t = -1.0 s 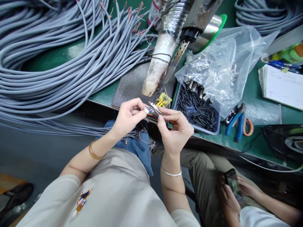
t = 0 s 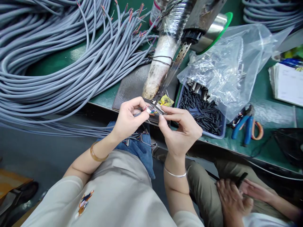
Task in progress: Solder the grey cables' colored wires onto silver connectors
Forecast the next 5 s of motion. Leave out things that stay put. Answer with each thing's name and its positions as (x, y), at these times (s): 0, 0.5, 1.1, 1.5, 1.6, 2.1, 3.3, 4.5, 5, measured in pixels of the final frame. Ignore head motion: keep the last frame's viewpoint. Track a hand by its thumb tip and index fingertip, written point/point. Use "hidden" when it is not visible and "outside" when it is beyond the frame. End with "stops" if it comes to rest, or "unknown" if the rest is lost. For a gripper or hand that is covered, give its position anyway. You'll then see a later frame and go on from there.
grey cable with colored wire ends: (144, 112) (144, 112) (144, 113) (143, 114) (143, 114) (143, 114) (144, 112) (145, 163) (140, 173)
silver connector: (159, 109) (157, 110) (156, 110) (157, 110) (157, 110) (155, 110) (158, 109) (156, 170) (149, 180)
left hand: (151, 113)/(145, 113) (151, 115)/(144, 115) (152, 113)/(145, 114) (150, 114)/(145, 115) (150, 113)/(145, 114) (150, 113)/(145, 115) (150, 111)/(146, 113) (151, 170)/(145, 167) (144, 180)/(141, 176)

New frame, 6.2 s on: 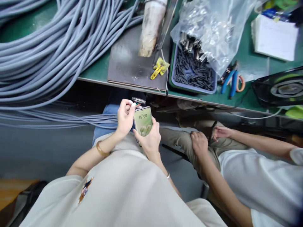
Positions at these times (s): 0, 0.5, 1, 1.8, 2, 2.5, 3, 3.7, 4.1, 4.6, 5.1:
grey cable with colored wire ends: (130, 106) (135, 109) (135, 108) (135, 109) (134, 109) (134, 109) (135, 108) (135, 109) (136, 109) (139, 109) (132, 108)
silver connector: (139, 101) (144, 106) (143, 105) (142, 106) (142, 106) (141, 105) (141, 106) (142, 106) (143, 106) (146, 107) (139, 111)
smartphone: (143, 122) (141, 133) (141, 132) (141, 131) (140, 132) (140, 131) (140, 132) (140, 131) (141, 131) (141, 132) (172, 127)
left hand: (138, 102)/(132, 105) (143, 108)/(136, 109) (143, 107)/(136, 108) (143, 106)/(135, 109) (142, 106)/(135, 109) (142, 105)/(135, 109) (141, 107)/(135, 109) (142, 106)/(135, 110) (143, 106)/(135, 109) (148, 108)/(139, 110) (138, 106)/(131, 105)
right hand: (134, 129)/(151, 116) (148, 128)/(144, 133) (147, 140)/(146, 127) (136, 141)/(148, 123) (136, 141)/(148, 124) (137, 143)/(149, 125) (140, 143)/(149, 126) (145, 141)/(147, 128) (146, 138)/(152, 125) (151, 127)/(132, 131) (178, 127)/(171, 124)

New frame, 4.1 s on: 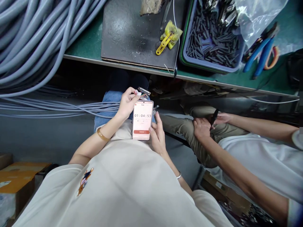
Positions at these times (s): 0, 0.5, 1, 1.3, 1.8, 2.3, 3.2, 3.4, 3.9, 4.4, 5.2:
grey cable with colored wire ends: (136, 95) (140, 95) (132, 94) (136, 96) (137, 96) (136, 98) (136, 97) (137, 93) (147, 91) (149, 92) (147, 94)
silver connector: (144, 91) (148, 92) (141, 97) (146, 99) (145, 99) (144, 100) (142, 99) (144, 97) (157, 92) stops
smartphone: (143, 120) (143, 120) (177, 114) (183, 113) (187, 114) (188, 115) (196, 112) (199, 110) (205, 108) (208, 108) (187, 117)
left hand: (145, 92)/(136, 95) (150, 93)/(140, 96) (139, 92)/(132, 90) (143, 94)/(134, 92) (144, 94)/(135, 94) (145, 96)/(134, 95) (144, 94)/(134, 94) (146, 92)/(136, 92) (156, 92)/(145, 92) (157, 94)/(145, 94) (155, 95)/(144, 95)
right hand: (148, 127)/(155, 113) (153, 115)/(133, 119) (183, 114)/(176, 111) (189, 112)/(182, 110) (193, 115)/(186, 109) (195, 116)/(187, 110) (205, 112)/(196, 105) (208, 111)/(199, 102) (216, 109)/(203, 100) (219, 107)/(205, 99) (195, 119)/(175, 114)

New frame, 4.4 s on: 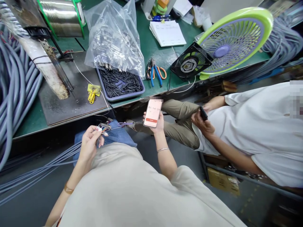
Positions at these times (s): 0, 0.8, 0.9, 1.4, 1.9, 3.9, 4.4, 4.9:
grey cable with colored wire ends: (99, 130) (100, 131) (99, 131) (99, 132) (97, 132) (90, 135) (88, 135) (78, 134)
silver connector: (106, 127) (106, 127) (106, 127) (105, 128) (104, 129) (94, 126) (92, 125) (83, 126)
smartphone: (153, 113) (144, 126) (137, 131) (115, 135) (116, 135) hidden hidden hidden
left hand: (104, 130)/(98, 131) (104, 130)/(99, 131) (104, 130)/(99, 132) (103, 132)/(98, 133) (102, 132)/(97, 133) (92, 131)/(90, 130) (91, 133)/(90, 130) (82, 128)/(82, 130)
right hand: (158, 110)/(148, 109) (147, 126)/(137, 126) (139, 132)/(132, 133) (114, 146)/(114, 128) (115, 144)/(116, 128) unknown

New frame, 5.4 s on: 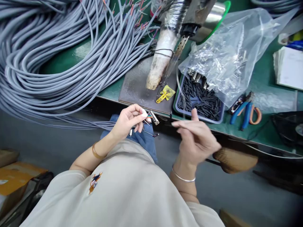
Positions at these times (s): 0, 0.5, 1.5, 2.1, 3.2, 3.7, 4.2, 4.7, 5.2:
grey cable with colored wire ends: (143, 117) (147, 113) (144, 106) (145, 102) (144, 109) (147, 117) (146, 119) (145, 113) (147, 115)
silver connector: (154, 118) (155, 111) (156, 100) (158, 99) (156, 103) (158, 110) (156, 112) stops
left hand: (150, 115)/(141, 115) (155, 112)/(146, 113) (150, 102)/(149, 105) (150, 100)/(152, 103) (148, 108)/(149, 110) (152, 116)/(155, 119) (150, 118)/(153, 121) (151, 112)/(148, 110) (154, 114)/(149, 112)
right hand: (179, 126)/(177, 124) (159, 120)/(158, 121) (160, 108)/(159, 111) (161, 105)/(161, 106) (168, 110)/(166, 109) (159, 116)/(157, 116) (156, 118)/(156, 118) (187, 119)/(183, 116) (156, 117)/(155, 115)

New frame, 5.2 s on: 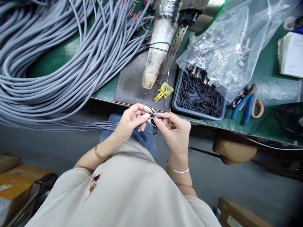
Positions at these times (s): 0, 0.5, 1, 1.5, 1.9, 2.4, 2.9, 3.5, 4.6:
grey cable with colored wire ends: (145, 116) (145, 119) (145, 113) (144, 106) (143, 103) (143, 102) (145, 104) (144, 102) (144, 116)
silver connector: (154, 113) (156, 117) (154, 110) (154, 100) (156, 97) (157, 96) (155, 98) (154, 96) (153, 111)
left hand: (152, 116)/(148, 113) (153, 120)/(149, 118) (151, 114)/(144, 114) (151, 104)/(148, 107) (149, 101)/(148, 104) (149, 101)/(149, 103) (152, 102)/(147, 105) (152, 100)/(147, 103) (153, 117)/(152, 110)
right hand: (155, 118)/(154, 115) (165, 119)/(164, 117) (157, 117)/(158, 118) (158, 109)/(158, 112) (159, 105)/(160, 107) (158, 103)/(159, 106) (158, 104)/(159, 107) (156, 103)/(158, 106) (157, 110)/(160, 113)

